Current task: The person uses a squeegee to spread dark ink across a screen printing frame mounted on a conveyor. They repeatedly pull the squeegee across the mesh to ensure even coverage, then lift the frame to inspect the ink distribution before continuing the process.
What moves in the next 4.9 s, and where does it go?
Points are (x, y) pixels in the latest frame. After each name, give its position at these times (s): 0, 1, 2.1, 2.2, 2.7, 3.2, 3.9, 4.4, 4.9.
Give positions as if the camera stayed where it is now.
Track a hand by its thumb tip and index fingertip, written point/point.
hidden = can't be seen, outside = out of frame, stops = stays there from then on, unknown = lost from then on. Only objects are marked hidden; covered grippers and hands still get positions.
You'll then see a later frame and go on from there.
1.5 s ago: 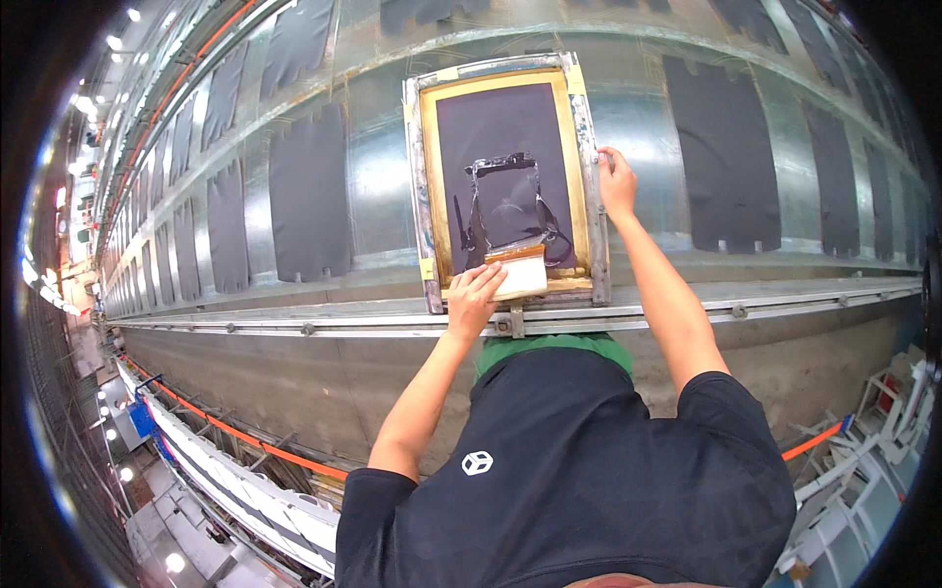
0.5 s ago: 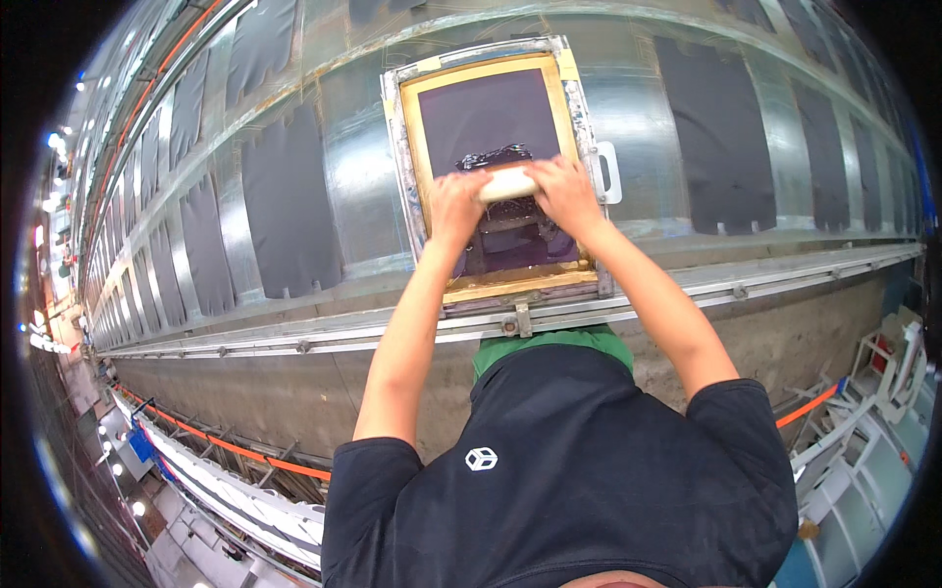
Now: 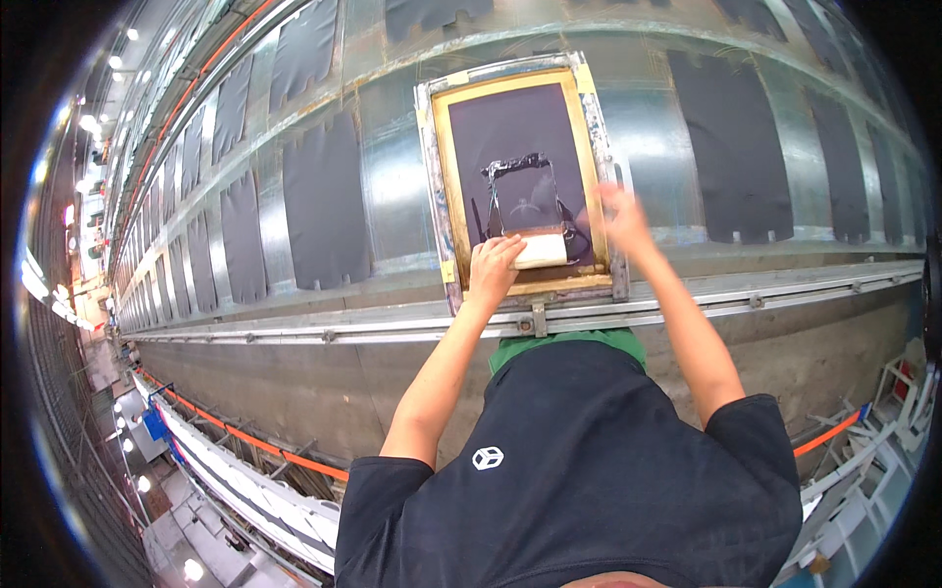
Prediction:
wooden-handled squeegee: (537, 248) (372, 271) (363, 264) (358, 247) (362, 262) (359, 270) (279, 290) (271, 243) (274, 270)
screen printing frame: (520, 176) (347, 209) (342, 210) (342, 210) (342, 210) (354, 202) (270, 234) (259, 239) (259, 239)
left hand: (512, 264)/(523, 243) (360, 293)/(361, 270) (349, 273)/(352, 257) (345, 257)/(348, 241) (350, 272)/(353, 256) (348, 288)/(347, 267) (275, 308)/(270, 290) (265, 254)/(265, 243) (270, 276)/(270, 265)
right hand: (590, 211)/(596, 189) (423, 166)/(430, 163) (383, 271)/(373, 252) (377, 254)/(367, 236) (377, 268)/(373, 243) (412, 154)/(419, 149) (304, 209)/(310, 204) (272, 248)/(271, 225) (282, 274)/(274, 261)

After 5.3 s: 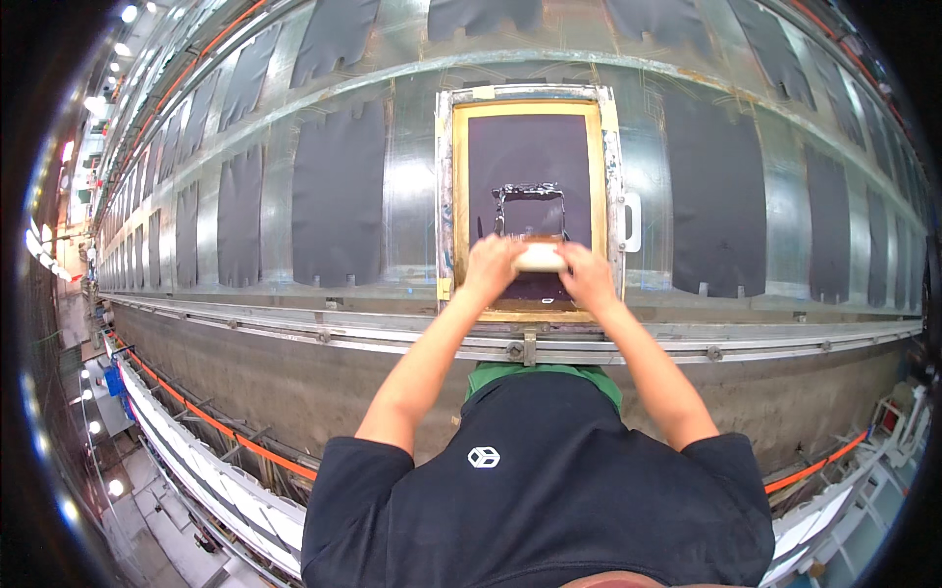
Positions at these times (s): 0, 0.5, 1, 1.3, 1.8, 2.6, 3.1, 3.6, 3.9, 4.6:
wooden-handled squeegee: (539, 256) (534, 274) (413, 285) (367, 290) (364, 249) (354, 215) (358, 274) (333, 288) (274, 289) (262, 253)
screen printing frame: (528, 201) (524, 205) (395, 206) (351, 215) (349, 216) (349, 216) (349, 216) (337, 220) (271, 229) (260, 233)
left hand: (509, 261)/(522, 247) (512, 292)/(525, 269) (395, 307)/(404, 282) (351, 307)/(355, 286) (344, 263)/(352, 246) (342, 225)/(347, 212) (341, 287)/(346, 270) (322, 306)/(321, 286) (267, 305)/(266, 288) (253, 262)/(256, 250)
right hand: (563, 269)/(556, 249) (623, 183)/(628, 178) (493, 179)/(500, 177) (434, 190)/(441, 186) (409, 213)/(421, 188) (373, 225)/(366, 210) (420, 213)/(434, 196) (404, 174)/(415, 172) (312, 202)/(322, 198) (265, 239)/(270, 214)

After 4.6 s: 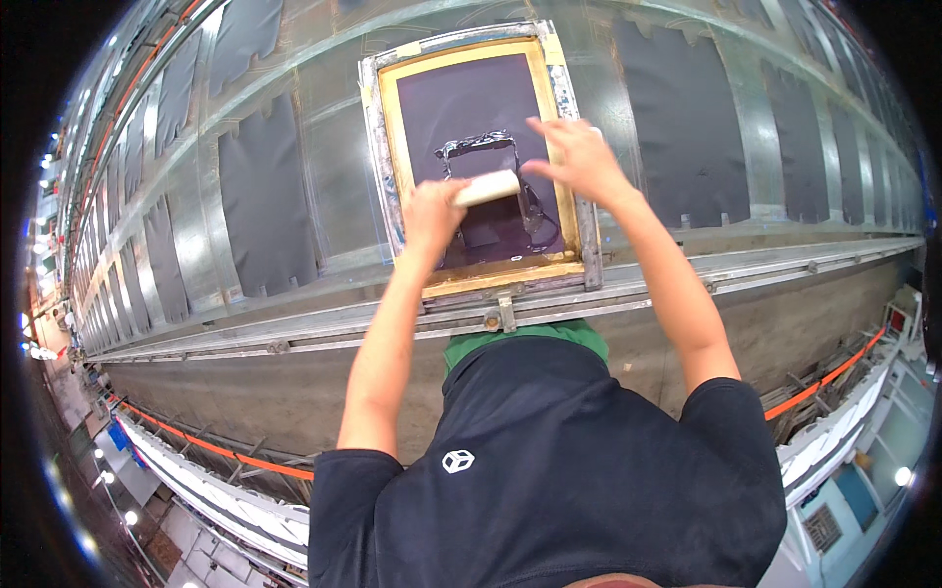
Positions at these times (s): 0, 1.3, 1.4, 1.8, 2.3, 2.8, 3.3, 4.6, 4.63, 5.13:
wooden-handled squeegee: (486, 188) (500, 234) (500, 235) (435, 248) (320, 279) (311, 256) (315, 273) (305, 285) (296, 284) (207, 306)
screen printing frame: (478, 157) (482, 158) (483, 158) (409, 166) (295, 210) (296, 211) (296, 211) (293, 211) (283, 210) (186, 261)
left hand: (459, 207)/(469, 185) (471, 255)/(485, 230) (474, 257)/(487, 230) (412, 279)/(419, 247) (303, 305)/(305, 282) (295, 277)/(297, 258) (298, 283)/(304, 266) (298, 308)/(292, 286) (290, 308)/(283, 286) (205, 322)/(200, 307)
right hand: (534, 159)/(539, 122) (592, 135)/(600, 124) (590, 123)/(592, 117) (518, 110)/(522, 103) (366, 171)/(367, 165) (341, 198)/(351, 171) (337, 283)/(324, 262) (338, 147)/(347, 139) (323, 152)/(332, 144) (206, 229)/(209, 224)

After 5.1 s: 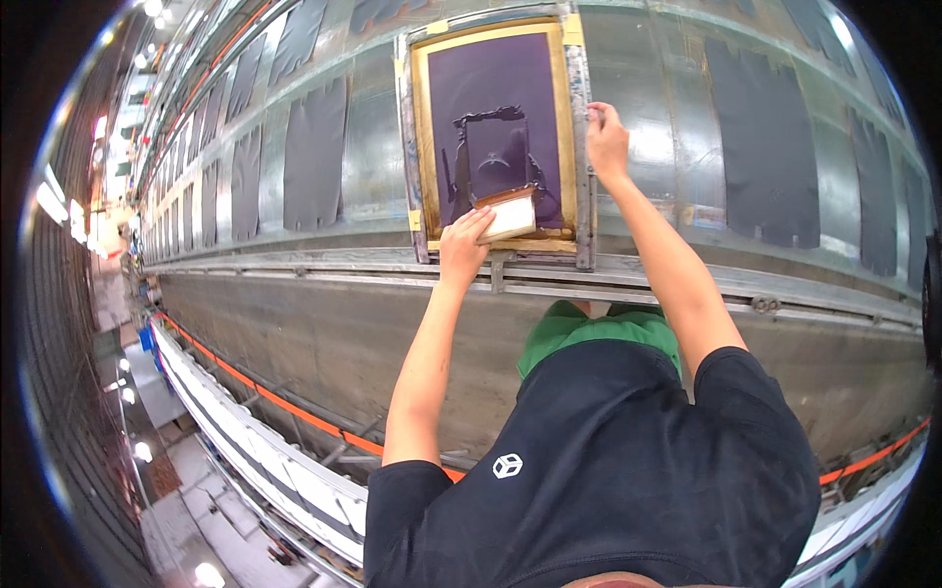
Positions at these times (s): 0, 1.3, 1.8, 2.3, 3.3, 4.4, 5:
wooden-handled squeegee: (506, 215) (499, 177) (503, 217) (503, 219) (337, 245) (337, 168) (338, 219)
screen printing frame: (495, 137) (494, 140) (494, 140) (512, 144) (349, 169) (335, 166) (356, 165)
left hand: (484, 238)/(494, 212) (473, 185)/(485, 168) (480, 221)/(488, 206) (477, 238)/(488, 215) (325, 253)/(328, 239) (325, 175)/(330, 166) (328, 233)/(330, 216)
right hand: (594, 110)/(592, 107) (525, 187)/(516, 166) (529, 229)/(523, 203) (610, 106)/(613, 104) (397, 138)/(405, 135) (349, 175)/(344, 162) (403, 131)/(415, 126)

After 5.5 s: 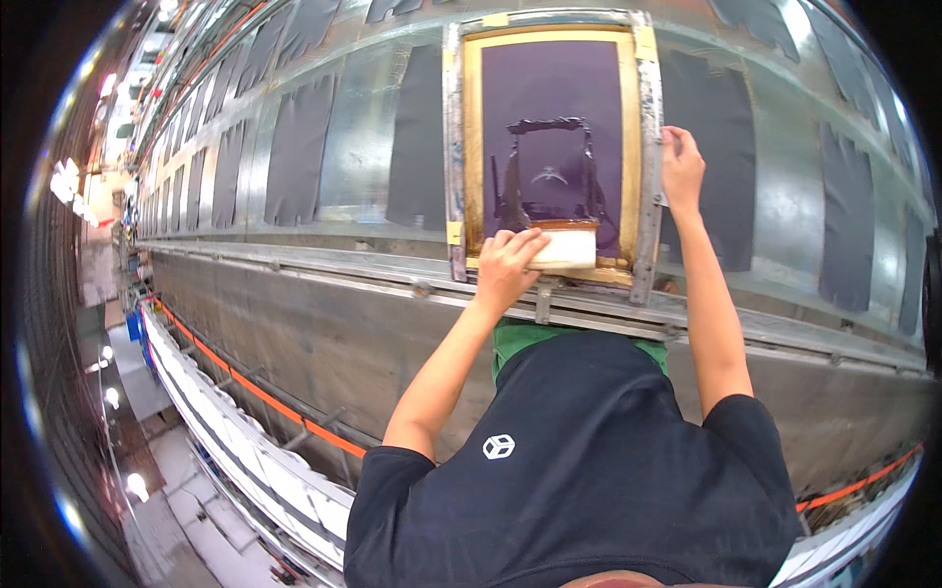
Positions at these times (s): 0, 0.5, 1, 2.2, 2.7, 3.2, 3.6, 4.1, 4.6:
wooden-handled squeegee: (562, 245) (462, 245) (470, 167) (467, 225) (435, 229) (317, 228) (312, 243) (317, 190) (315, 173)
screen printing frame: (552, 148) (479, 162) (468, 159) (468, 159) (443, 148) (326, 168) (329, 171) (320, 172) (320, 172)
left hand: (533, 269)/(547, 238) (434, 252)/(449, 236) (444, 175)/(452, 163) (441, 229)/(451, 216) (409, 246)/(418, 222) (301, 239)/(308, 223) (297, 247)/(304, 235) (307, 200)/(311, 188) (306, 182)/(309, 173)
right hand: (667, 131)/(667, 128) (576, 137)/(578, 137) (492, 172)/(504, 137) (544, 183)/(563, 166) (539, 113)/(545, 111) (374, 146)/(378, 142) (372, 153)/(381, 143) (328, 204)/(322, 186) (327, 183)/(321, 167)

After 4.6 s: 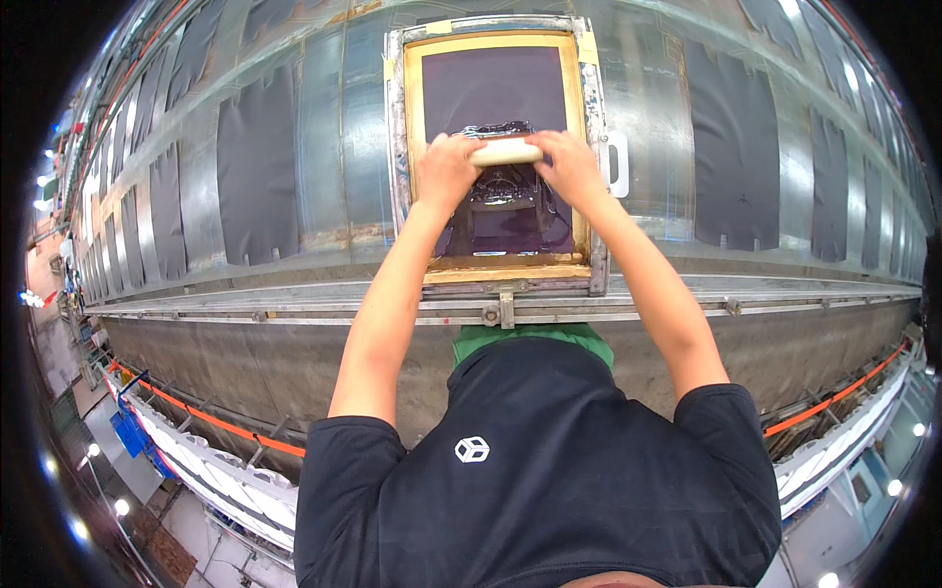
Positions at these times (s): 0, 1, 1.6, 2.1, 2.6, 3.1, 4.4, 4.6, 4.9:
wooden-handled squeegee: (505, 151) (451, 240) (292, 259) (282, 265) (274, 209) (268, 182) (230, 270) (202, 274) (192, 280)
screen printing frame: (496, 151) (437, 142) (283, 183) (285, 174) (273, 186) (273, 186) (219, 200) (196, 211) (188, 215)
left hand: (474, 164)/(482, 149) (422, 268)/(429, 237) (273, 279)/(274, 256) (261, 285)/(265, 265) (260, 222)/(266, 209) (252, 196)/(260, 181) (225, 290)/(218, 270) (199, 293)/(194, 274) (187, 295)/(183, 281)
right hand: (539, 169)/(529, 144) (552, 103)/(555, 101) (337, 151)/(342, 146) (341, 154)/(348, 144) (292, 225)/(284, 205) (286, 193)/(280, 175) (244, 161)/(251, 151) (216, 184)/(221, 176) (207, 194)/(211, 186)

